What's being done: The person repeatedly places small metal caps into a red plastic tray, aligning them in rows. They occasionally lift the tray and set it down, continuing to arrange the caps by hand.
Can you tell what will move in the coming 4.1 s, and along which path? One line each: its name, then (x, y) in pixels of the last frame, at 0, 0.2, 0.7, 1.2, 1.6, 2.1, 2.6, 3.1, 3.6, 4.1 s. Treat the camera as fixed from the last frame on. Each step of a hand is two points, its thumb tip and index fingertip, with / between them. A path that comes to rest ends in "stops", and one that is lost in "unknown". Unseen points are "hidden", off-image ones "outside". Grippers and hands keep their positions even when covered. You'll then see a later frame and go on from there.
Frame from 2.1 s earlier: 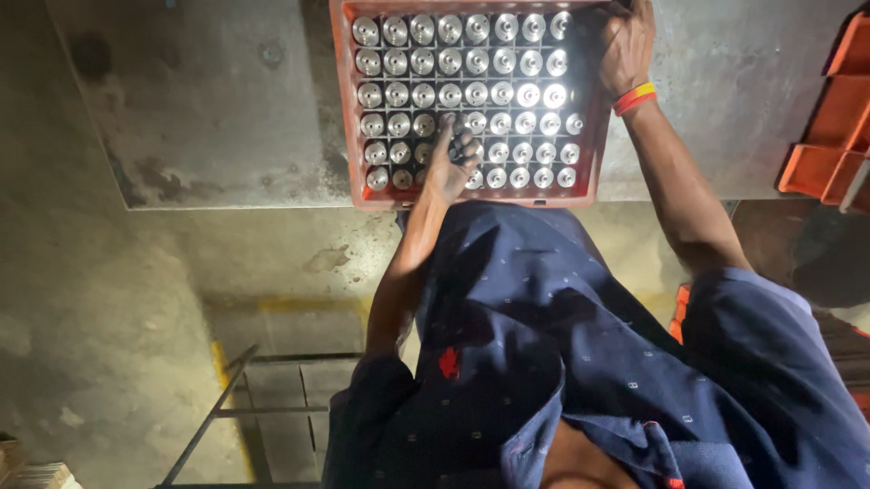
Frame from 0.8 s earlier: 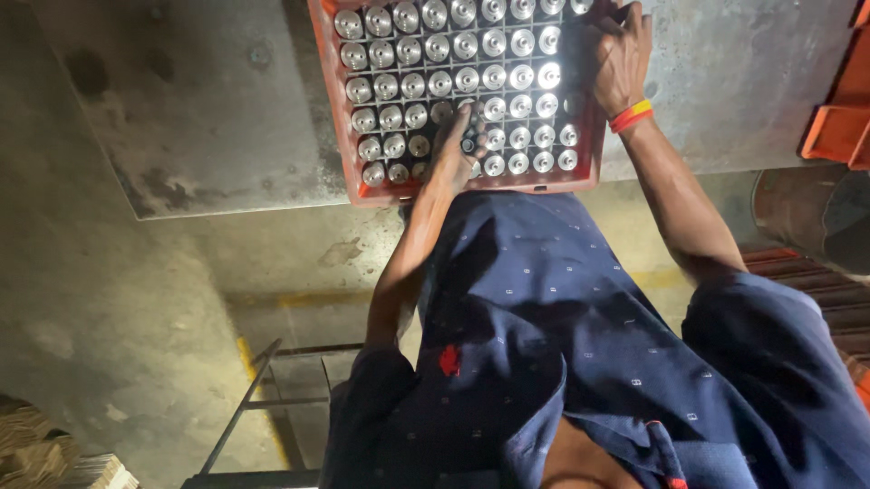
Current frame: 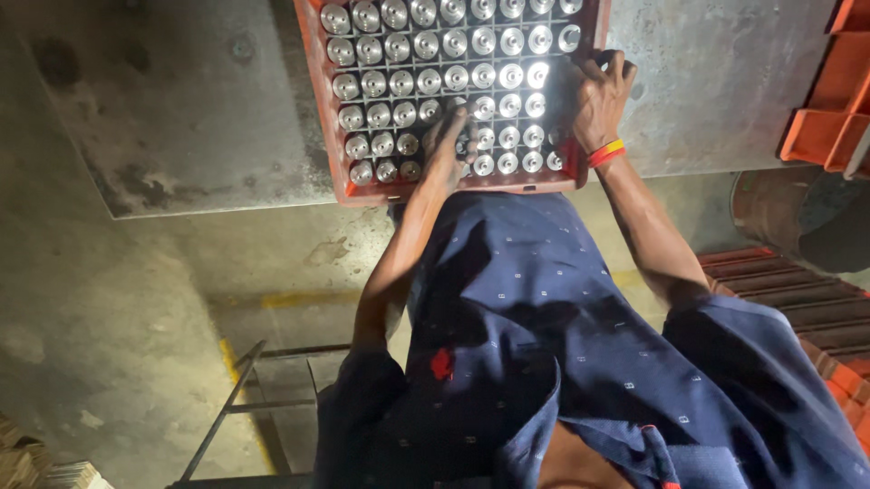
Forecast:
red plastic tray of metal cylinders: (454, 71) (454, 71) (454, 71) (454, 71) (454, 71) (454, 71) (454, 71) (454, 71) (460, 90) (453, 97)
handful of small dark metal caps: (464, 141) (467, 140) (477, 145) (483, 148) (485, 165) (485, 160) (488, 170) (477, 165) (331, 129) hidden
left hand: (462, 112)/(474, 111) (466, 108)/(482, 103) (471, 117)/(491, 121) (492, 127)/(500, 112) (486, 136)/(501, 139) (489, 137)/(501, 132) (494, 140)/(504, 140) (473, 138)/(482, 135) (303, 94)/(319, 99) (312, 88)/(333, 93)
right hand: (578, 83)/(567, 59) (576, 87)/(573, 61) (563, 132)/(561, 103) (549, 126)/(559, 100) (546, 150)/(549, 132) (567, 141)/(560, 124) (549, 158)/(554, 142) (563, 162)/(560, 153) (572, 163)/(564, 151) (591, 61)/(605, 46)

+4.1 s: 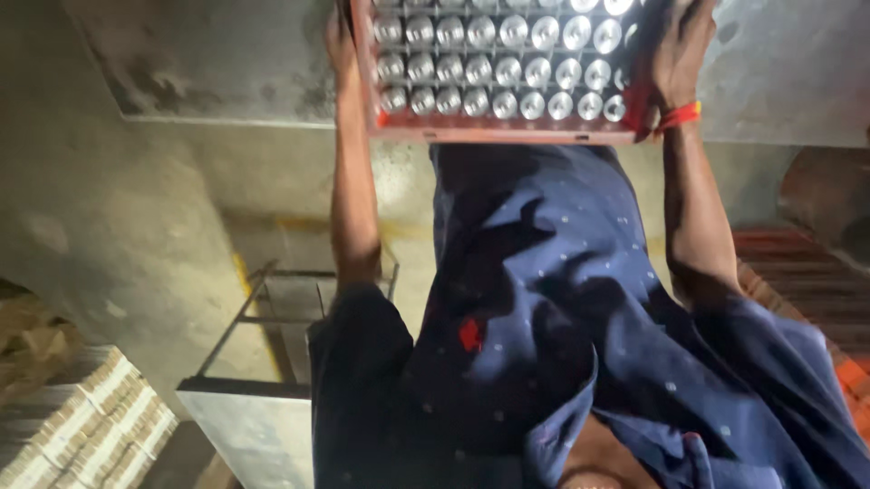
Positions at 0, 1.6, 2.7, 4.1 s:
red plastic tray of metal cylinders: (506, 16) outside stops
handful of small dark metal caps: hidden (479, 84) (519, 89) (516, 93)
left hand: outside (472, 45)/(487, 39) (533, 60)/(539, 29) (514, 62)/(531, 62)
right hand: outside outside (569, 43)/(573, 34) (586, 60)/(588, 44)

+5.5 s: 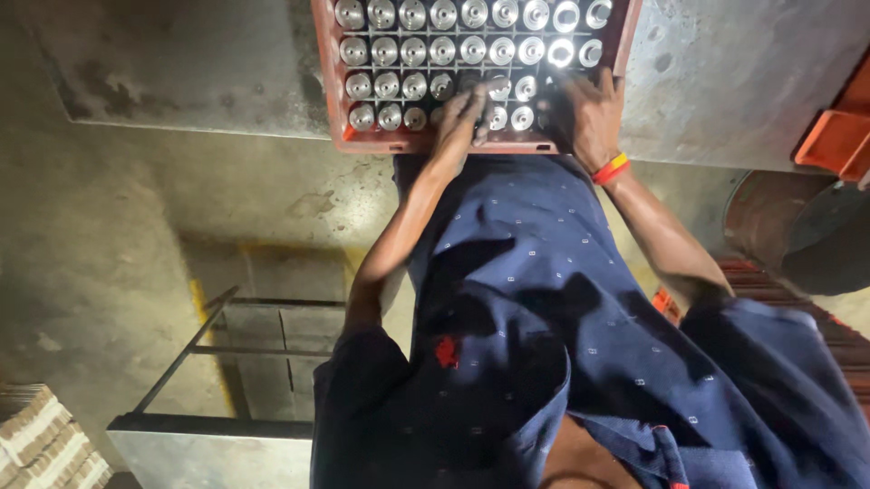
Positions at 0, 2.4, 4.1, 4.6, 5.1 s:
handful of small dark metal caps: (480, 121) (440, 83) hidden hidden hidden
left hand: (489, 94)/(505, 83) (379, 56)/(449, 23) (358, 86)/(413, 48) (350, 83)/(402, 48) (391, 89)/(431, 70)
right hand: (548, 108)/(554, 78) outside unknown

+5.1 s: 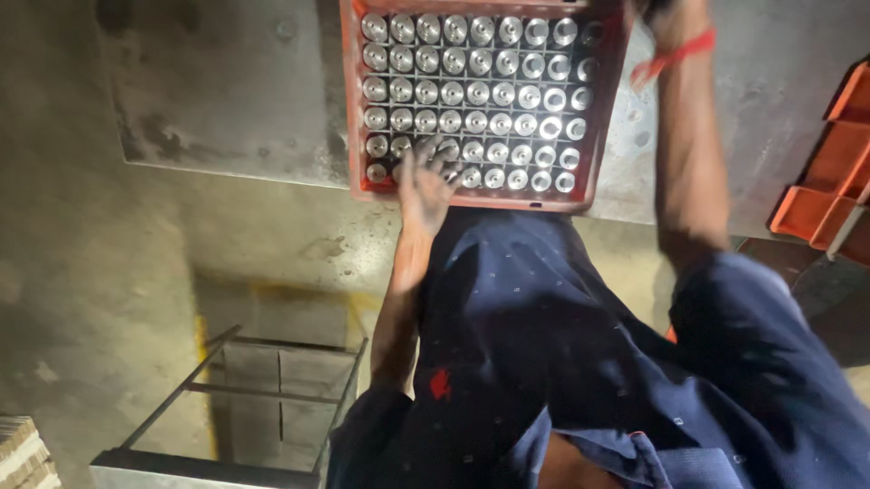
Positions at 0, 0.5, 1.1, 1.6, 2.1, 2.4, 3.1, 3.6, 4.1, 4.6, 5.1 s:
handful of small dark metal caps: (655, 8) (505, 173) (478, 176) (472, 174) (470, 183) (459, 176) (475, 189) (476, 182) (469, 182) (478, 190) (454, 184)
left hand: (405, 149)/(440, 135) (502, 148)/(525, 139) (467, 154)/(488, 146) (468, 145)/(492, 141) (468, 159)/(477, 169) (457, 152)/(464, 149) (478, 163)/(488, 165) (478, 159)/(497, 150) (464, 158)/(477, 162) (490, 176)/(497, 157) (437, 169)/(456, 164)
right hand: outside (499, 179)/(501, 171) (548, 110)/(534, 96) (548, 126)/(555, 111) (564, 167)/(561, 142) (557, 154)/(548, 135) (546, 161)/(551, 152) (528, 179)/(534, 147) (541, 190)/(546, 184) (522, 189)/(529, 168) (529, 176)/(531, 161)

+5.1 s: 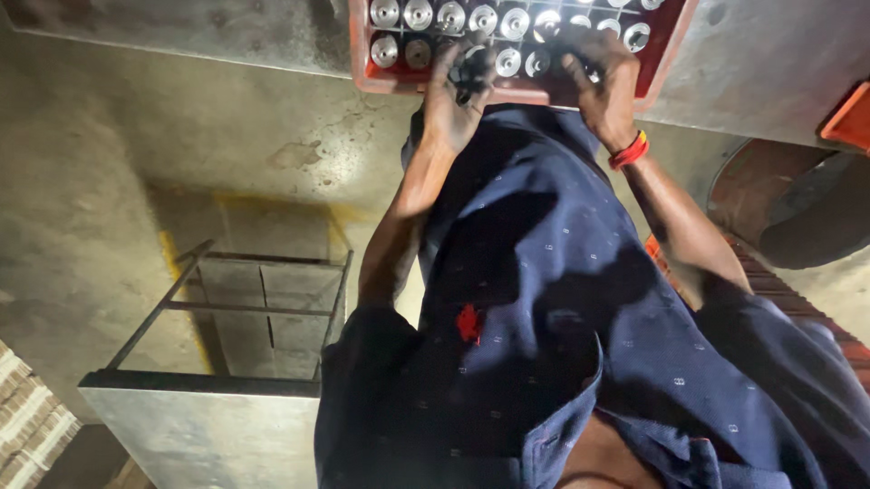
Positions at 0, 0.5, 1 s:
left hand: (451, 53)/(474, 46) (476, 46)/(496, 26) (457, 37)/(488, 38)
right hand: (565, 64)/(569, 44) (550, 72)/(548, 51) (574, 32)/(578, 19)

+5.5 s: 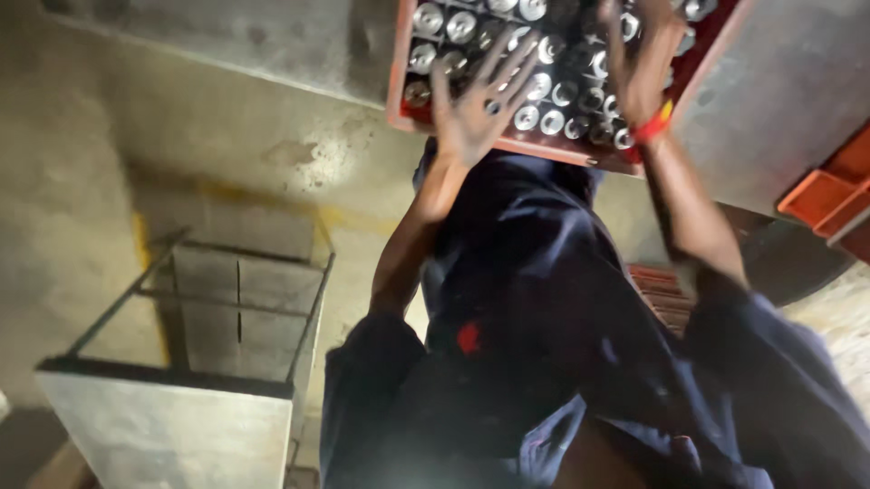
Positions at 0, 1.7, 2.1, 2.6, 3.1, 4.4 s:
handful of small dark metal caps: hidden hidden hidden outside hidden (442, 86)
left hand: (428, 64)/(513, 31) (376, 160)/(414, 95) (376, 192)/(403, 130) (369, 159)/(410, 105) (376, 91)/(401, 49) (441, 55)/(460, 48)
right hand: (590, 38)/(602, 20) outside outside outside unknown

